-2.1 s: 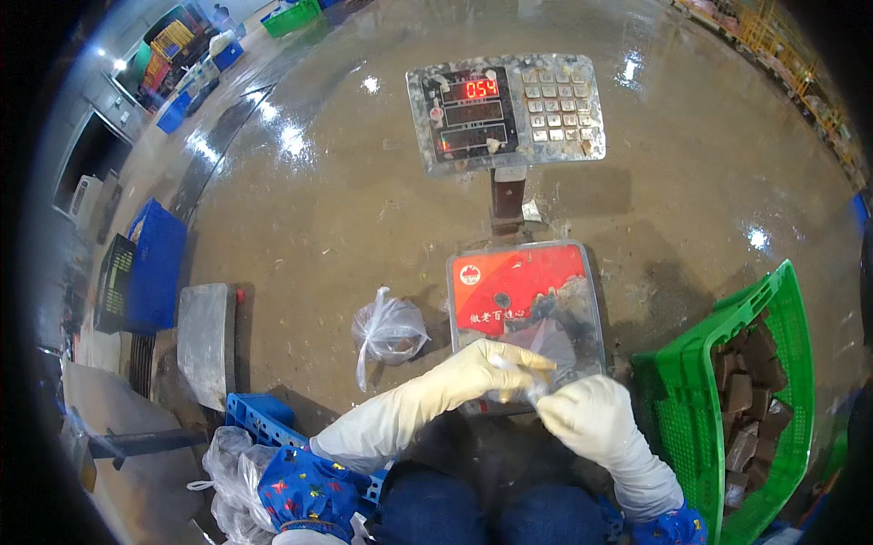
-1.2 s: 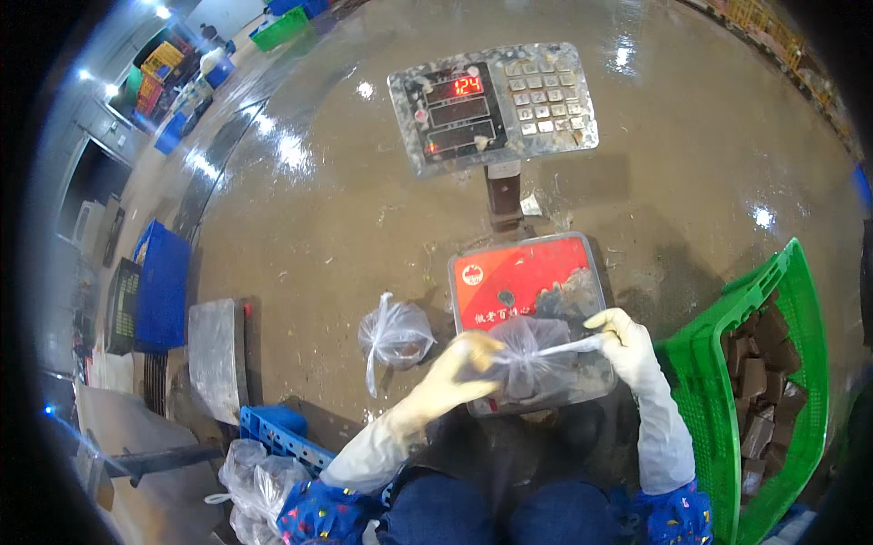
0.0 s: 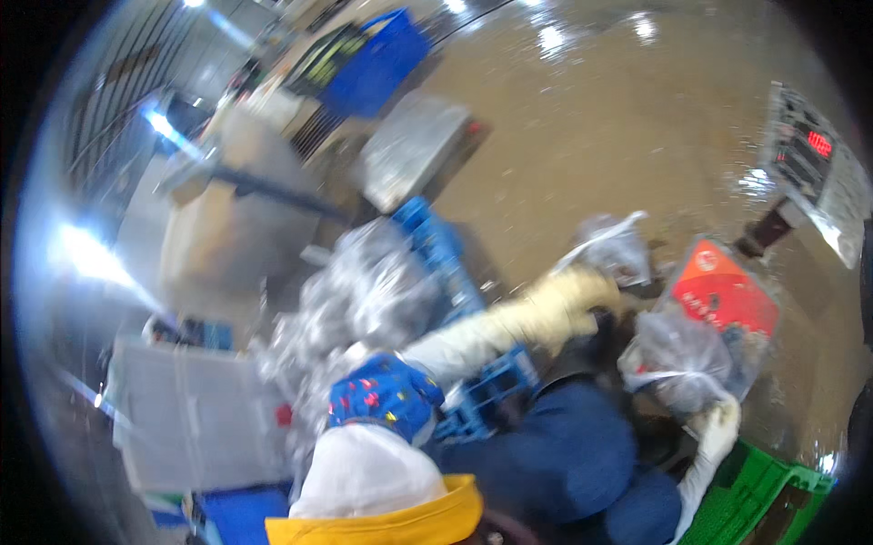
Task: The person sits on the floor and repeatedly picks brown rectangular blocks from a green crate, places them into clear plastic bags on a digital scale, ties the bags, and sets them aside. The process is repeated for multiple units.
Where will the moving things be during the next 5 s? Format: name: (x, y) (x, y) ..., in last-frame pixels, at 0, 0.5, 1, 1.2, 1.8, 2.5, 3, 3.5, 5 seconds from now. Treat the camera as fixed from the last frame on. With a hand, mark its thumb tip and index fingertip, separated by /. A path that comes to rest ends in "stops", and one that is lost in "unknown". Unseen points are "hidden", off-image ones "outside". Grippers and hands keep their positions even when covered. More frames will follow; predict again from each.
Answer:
small clear bag of brown blocks: (679, 360) (679, 406) (679, 406) (679, 406) (679, 406) (679, 406) (679, 406) (679, 406) (712, 387)
large clear plastic bag: hidden (395, 418) (355, 425) (350, 444) (594, 444) (612, 466) (679, 466) (707, 383) (681, 145)
left hand: (576, 321)/(586, 294) (405, 400)/(377, 373) (361, 451)/(349, 447) (385, 458)/(378, 414) (322, 354)/(303, 329) (629, 463)/(670, 429) (598, 412)/(595, 357) (604, 338)/(625, 254) (689, 211)/(691, 178)
right hand: (719, 410)/(723, 400) (760, 495)/(780, 468) (370, 496)/(354, 454) (373, 471)/(377, 459) (684, 463)/(691, 450) (655, 501)/(676, 463) (721, 453)/(725, 443) (792, 427)/(785, 452) (707, 401)/(711, 405)

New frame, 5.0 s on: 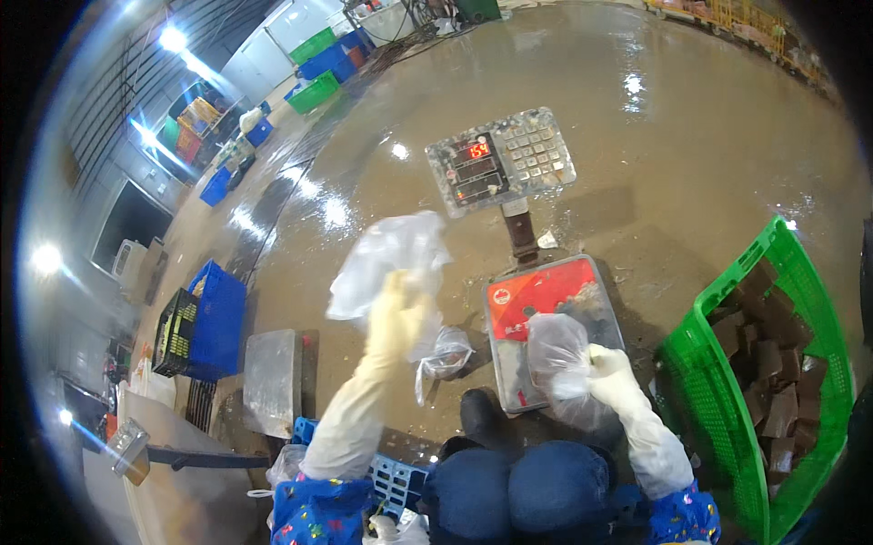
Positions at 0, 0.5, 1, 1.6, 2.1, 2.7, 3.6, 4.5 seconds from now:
small clear bag of brown blocks: (562, 361) (599, 332) (522, 357) (525, 359) (532, 354) (541, 347) hidden hidden
small clear bag of brown blocks: (445, 353) (445, 353) (445, 353) (465, 356) (525, 341) (499, 351) hidden hidden
large clear plastic bag: (389, 270) (566, 336) (524, 348) (535, 361) (524, 350) (517, 342) (558, 322) (554, 332)
left hand: (421, 300)/(412, 280) (493, 408)/(494, 395) (532, 375)/(538, 376) (529, 429)/(537, 425) (490, 354)/(497, 362) (447, 347)/(459, 351) (551, 354)/(538, 296) (568, 341)/(581, 341)
right hand: (569, 371)/(577, 369) (595, 338)/(600, 331) (490, 352)/(481, 334) (475, 355)/(478, 346) (531, 342)/(532, 332) (604, 338)/(600, 348) (560, 325)/(565, 325) (570, 352)/(572, 344)

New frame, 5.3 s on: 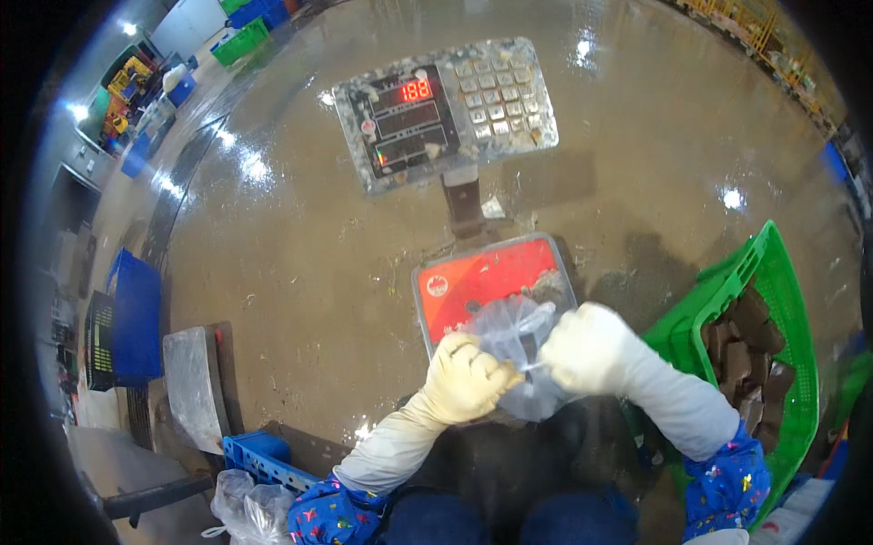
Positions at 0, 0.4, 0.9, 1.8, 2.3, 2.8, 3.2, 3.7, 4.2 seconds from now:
large clear plastic bag: (518, 357) (520, 355) (525, 350) (523, 356) (523, 355) (530, 356) (536, 347) (220, 539) outside
left hand: (511, 372)/(507, 362) (514, 372)/(512, 388) (534, 391)/(546, 356) (529, 378)/(533, 362) (531, 370)/(523, 363) (526, 366)/(538, 361) (522, 390)/(513, 386) outside outside
right hand: (565, 357)/(574, 355) (570, 344)/(575, 343) (535, 371)/(531, 357) (549, 371)/(546, 361) (543, 376)/(544, 366) (553, 347)/(550, 340) (586, 336)/(591, 339) (535, 438)/(528, 425) (600, 414)/(596, 399)

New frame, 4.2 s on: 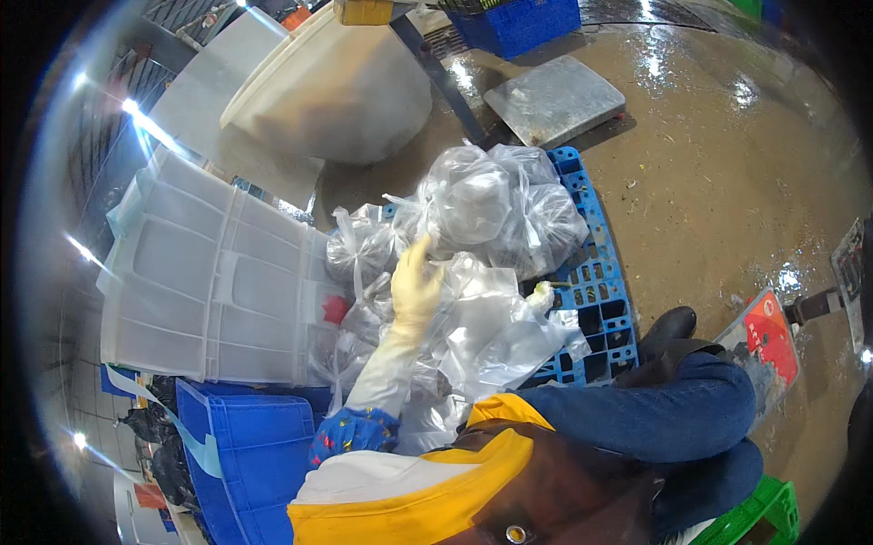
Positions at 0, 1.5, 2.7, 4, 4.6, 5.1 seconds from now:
clear plastic bag: hidden (505, 323) (719, 333) (818, 425) (792, 430) (765, 432)
left hand: (442, 274)/(432, 250) (434, 316)/(439, 308) (755, 306)/(766, 284) (855, 340)/(864, 309) (827, 441)/(832, 418) (821, 438)/(818, 436)
right hand: (712, 457)/(717, 450) (620, 358)/(625, 347) (742, 425)/(745, 421) unknown

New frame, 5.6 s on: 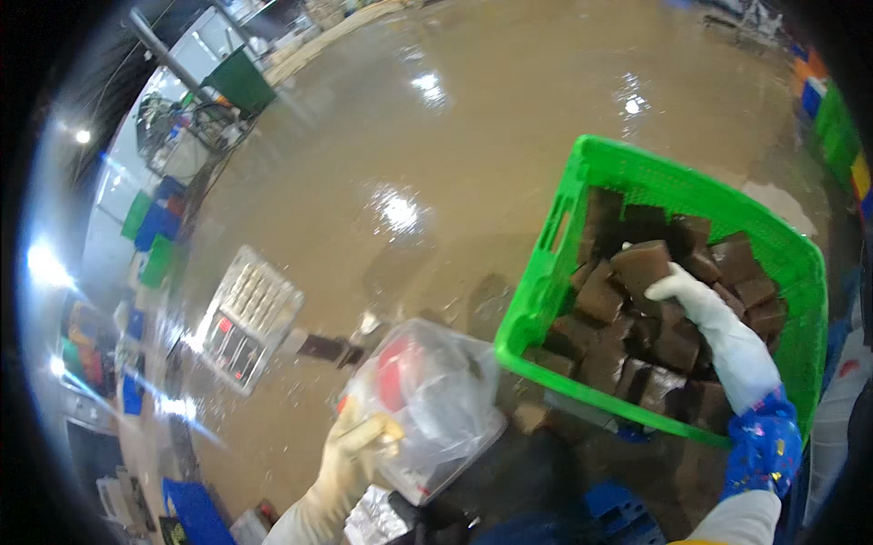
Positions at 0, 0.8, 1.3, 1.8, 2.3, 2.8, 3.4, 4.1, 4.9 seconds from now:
clear plastic bag: (426, 398) (392, 429) (381, 441) (373, 444) (382, 450) (399, 430) (383, 425) stops
brown rectangular block: (729, 344) (686, 315) hidden hidden hidden hidden hidden hidden hidden
brown rectangular block: hidden hidden hidden (655, 307) (358, 464) (391, 441) (380, 437) hidden hidden
left hand: (380, 419)/(378, 386) (329, 444)/(311, 406) (332, 469)/(310, 415) (326, 476)/(305, 444) (317, 477)/(314, 456) (341, 485)/(327, 467) (347, 522)/(320, 517) (418, 485)/(426, 469) (344, 470)/(347, 463)
right hand: (645, 300)/(620, 261) (697, 311)/(699, 279) (467, 441)/(452, 435) (665, 318)/(662, 301) (396, 430)/(399, 413) (463, 434)/(443, 431) (578, 431)/(571, 405) (573, 434)/(578, 407) (403, 420)/(383, 417)

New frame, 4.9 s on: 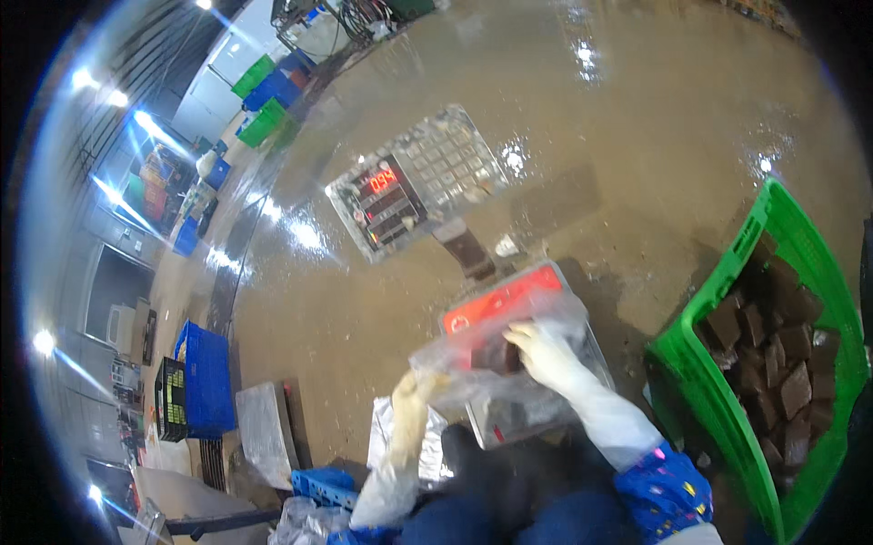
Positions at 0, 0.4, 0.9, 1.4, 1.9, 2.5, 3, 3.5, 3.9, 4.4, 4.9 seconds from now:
clear plastic bag: (498, 357) (515, 365) (481, 378) (501, 384) (497, 377) (503, 376) (512, 381) (503, 390) (520, 389) (441, 399) (352, 379)
flat crumpled plastic bag: (409, 439) (409, 439) (409, 439) (409, 439) (409, 439) (409, 439) (409, 439) (409, 439) (409, 439) (400, 439) (380, 459)
left hand: (433, 385)/(438, 378) (463, 427)/(417, 391) (438, 414)/(444, 370) (495, 378)/(506, 368) (502, 387)/(522, 396) (508, 407)/(516, 400) (504, 401)/(501, 391) (519, 409)/(528, 395) (513, 422)/(514, 419) (439, 422)/(420, 425) (364, 467)/(371, 444)
right hand: (524, 356)/(506, 345) (623, 418)/(664, 369) (537, 362)/(528, 335) (509, 387)/(522, 379) (510, 398)/(501, 379) (532, 380)/(534, 375) (547, 386)/(537, 376) (533, 394)/(517, 383) (568, 371)/(571, 370) (413, 387)/(398, 397) (426, 431)/(386, 391)

